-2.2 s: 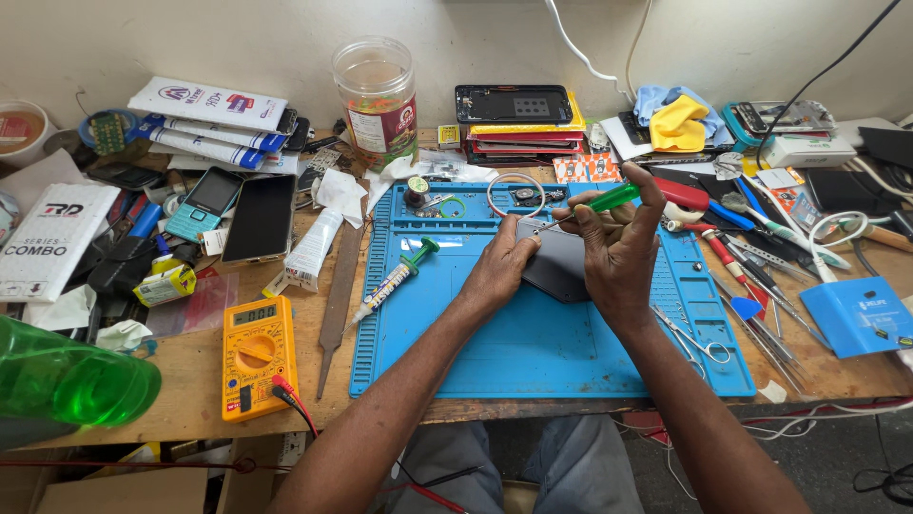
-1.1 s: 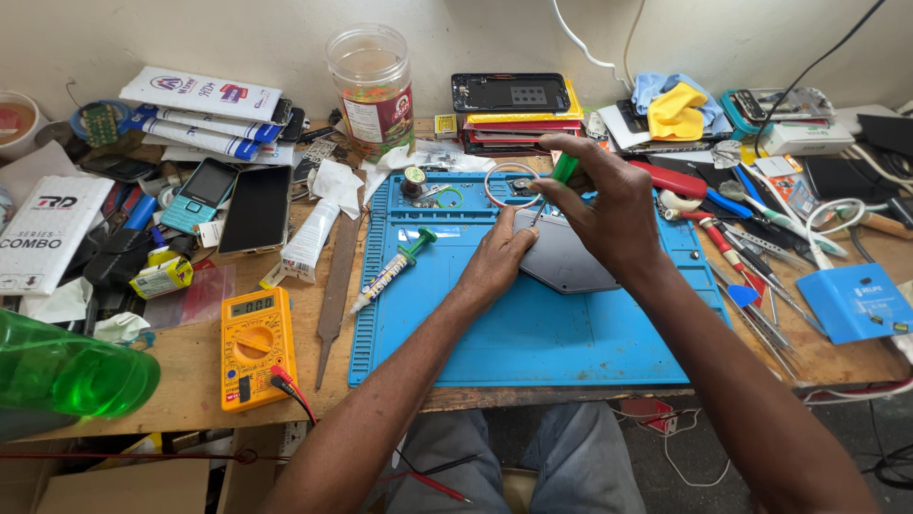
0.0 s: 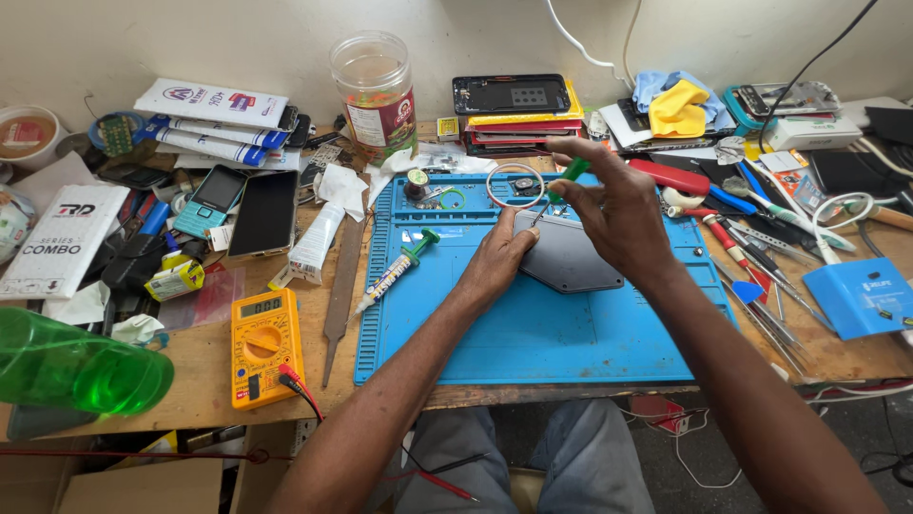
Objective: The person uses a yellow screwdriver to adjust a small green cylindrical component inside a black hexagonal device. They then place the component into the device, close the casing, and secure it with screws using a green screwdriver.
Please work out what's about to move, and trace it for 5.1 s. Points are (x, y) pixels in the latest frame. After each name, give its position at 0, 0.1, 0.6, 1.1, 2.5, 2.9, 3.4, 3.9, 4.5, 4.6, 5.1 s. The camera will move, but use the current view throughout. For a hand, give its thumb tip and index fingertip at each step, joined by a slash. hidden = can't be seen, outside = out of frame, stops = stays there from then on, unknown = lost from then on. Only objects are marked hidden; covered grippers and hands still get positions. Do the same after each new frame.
black hexagonal device: (566, 254) (567, 256) (567, 257) (568, 255) (563, 258) (555, 254) (555, 202) (538, 269) (521, 262) (524, 266) (531, 271)
green screwdriver: (569, 174) (558, 178) (569, 176) (561, 175) (562, 178) (558, 173) (635, 224) (664, 220) (638, 259) (630, 264) (593, 204)
right hand: (548, 186)/(549, 139) (542, 193)/(543, 142) (544, 182)/(551, 134) (542, 192)/(548, 143) (535, 194)/(550, 143) (556, 173)/(575, 145) (608, 216)/(604, 214) (629, 219)/(626, 222) (626, 277)/(640, 271) (624, 271)/(638, 261) (562, 211)/(569, 209)

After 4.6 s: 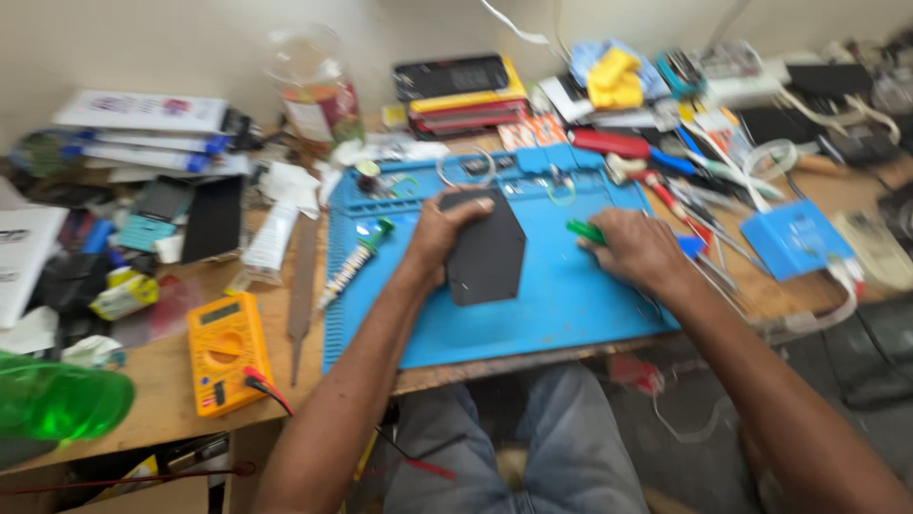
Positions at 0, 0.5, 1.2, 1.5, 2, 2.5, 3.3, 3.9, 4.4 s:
green screwdriver: (589, 234) (543, 178) (534, 160) (539, 155) (572, 193) (549, 168) (515, 153) stops
right hand: (584, 242)/(596, 230) (514, 188)/(522, 186) (499, 195)/(506, 189) (519, 156)/(513, 175) (557, 203)/(582, 141) (519, 177)/(557, 123) (498, 172)/(508, 117) (491, 157)/(485, 109) (490, 149)/(487, 105)

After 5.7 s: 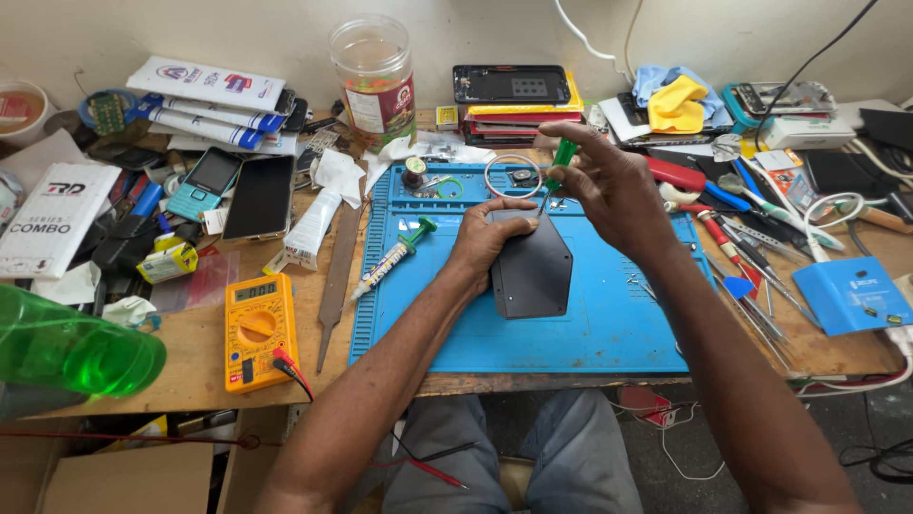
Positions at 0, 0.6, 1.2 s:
green screwdriver: (561, 160) (567, 134) (583, 210)
right hand: (544, 174)/(546, 127) (548, 183)/(549, 169) (588, 213)/(566, 201)

